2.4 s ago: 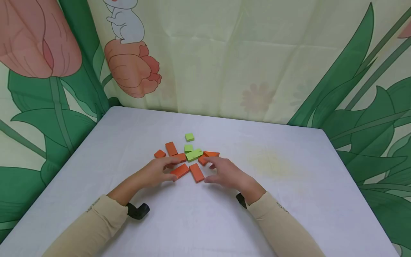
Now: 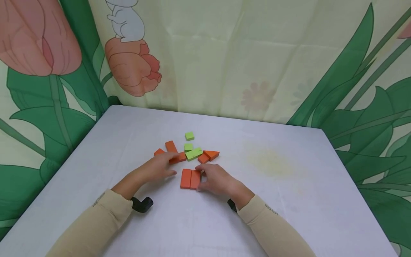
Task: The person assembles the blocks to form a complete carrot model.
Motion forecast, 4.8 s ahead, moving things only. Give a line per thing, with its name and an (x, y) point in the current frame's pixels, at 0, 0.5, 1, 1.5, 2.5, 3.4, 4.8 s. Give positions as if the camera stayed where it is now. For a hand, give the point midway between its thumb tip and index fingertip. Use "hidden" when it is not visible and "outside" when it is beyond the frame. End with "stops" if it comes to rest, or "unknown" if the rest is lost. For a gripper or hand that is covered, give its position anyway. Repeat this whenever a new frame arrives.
orange rectangular block: (179, 158) (177, 164) (174, 170) (174, 177) stops
left hand: (180, 165) (175, 173) (174, 176) (178, 177) (179, 177) (183, 176) (186, 157)

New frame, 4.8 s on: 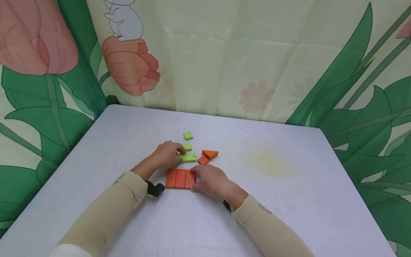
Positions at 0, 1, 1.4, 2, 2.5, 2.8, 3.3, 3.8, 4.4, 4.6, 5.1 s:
green rectangular block: (187, 157) (184, 164) stops
green square block: (187, 147) (187, 147) (187, 147) (187, 147) (187, 147) (187, 147) (187, 147) (187, 147) (179, 152) (176, 153) (170, 157)
left hand: (185, 157) (181, 164) (181, 163) (181, 166) (181, 166) (181, 166) (182, 147) (189, 145) (180, 151) (176, 154) (172, 157)

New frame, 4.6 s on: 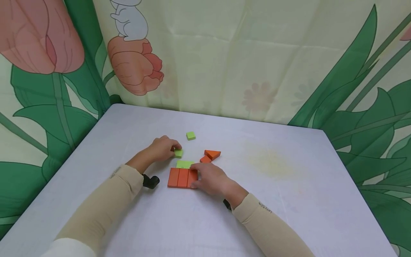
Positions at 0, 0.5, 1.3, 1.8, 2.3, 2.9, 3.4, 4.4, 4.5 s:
left hand: (179, 153) (175, 156) (176, 156) (179, 160) (177, 170) (178, 171) (175, 171) (179, 170) (179, 170)
right hand: (192, 178) (192, 178) (192, 178) (192, 178) (193, 178) (197, 169) (197, 174) (201, 166) (202, 165)

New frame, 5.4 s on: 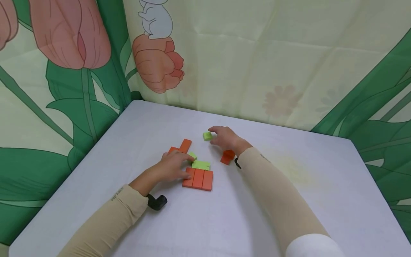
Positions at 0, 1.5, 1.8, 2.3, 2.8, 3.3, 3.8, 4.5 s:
green square block: (207, 136) (211, 155) (212, 158) stops
left hand: (195, 170) (195, 170) (195, 171) (195, 171) (195, 171) (196, 171) (195, 171) (176, 153)
right hand: (211, 136) (212, 155) (213, 159) (212, 162) (212, 159) (210, 171) stops

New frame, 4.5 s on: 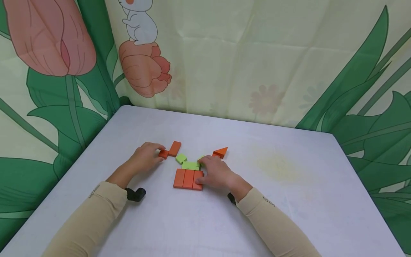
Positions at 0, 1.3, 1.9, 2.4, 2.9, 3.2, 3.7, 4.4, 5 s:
orange square block: (164, 153) (165, 182) (176, 196) (180, 192) stops
left hand: (165, 155) (163, 182) (176, 196) (179, 190) (180, 189) (180, 188) (188, 184) (186, 169) (186, 169)
right hand: (198, 172) (198, 172) (198, 172) (198, 172) (198, 172) (198, 172) (198, 172) (198, 172) (213, 168)

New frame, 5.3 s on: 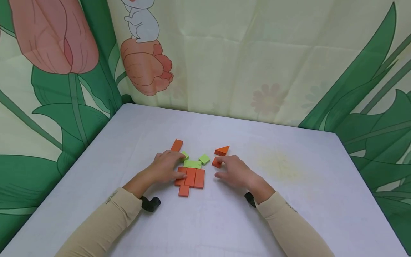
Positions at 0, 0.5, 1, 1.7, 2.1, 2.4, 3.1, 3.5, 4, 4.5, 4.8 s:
orange square block: (217, 163) (217, 166) (215, 170) (215, 176) (210, 192) (202, 198) (195, 194) stops
right hand: (217, 169) (218, 167) (221, 167) (219, 176) (214, 192) (206, 198) (198, 188) (196, 186) (197, 186) (199, 173) (195, 179)

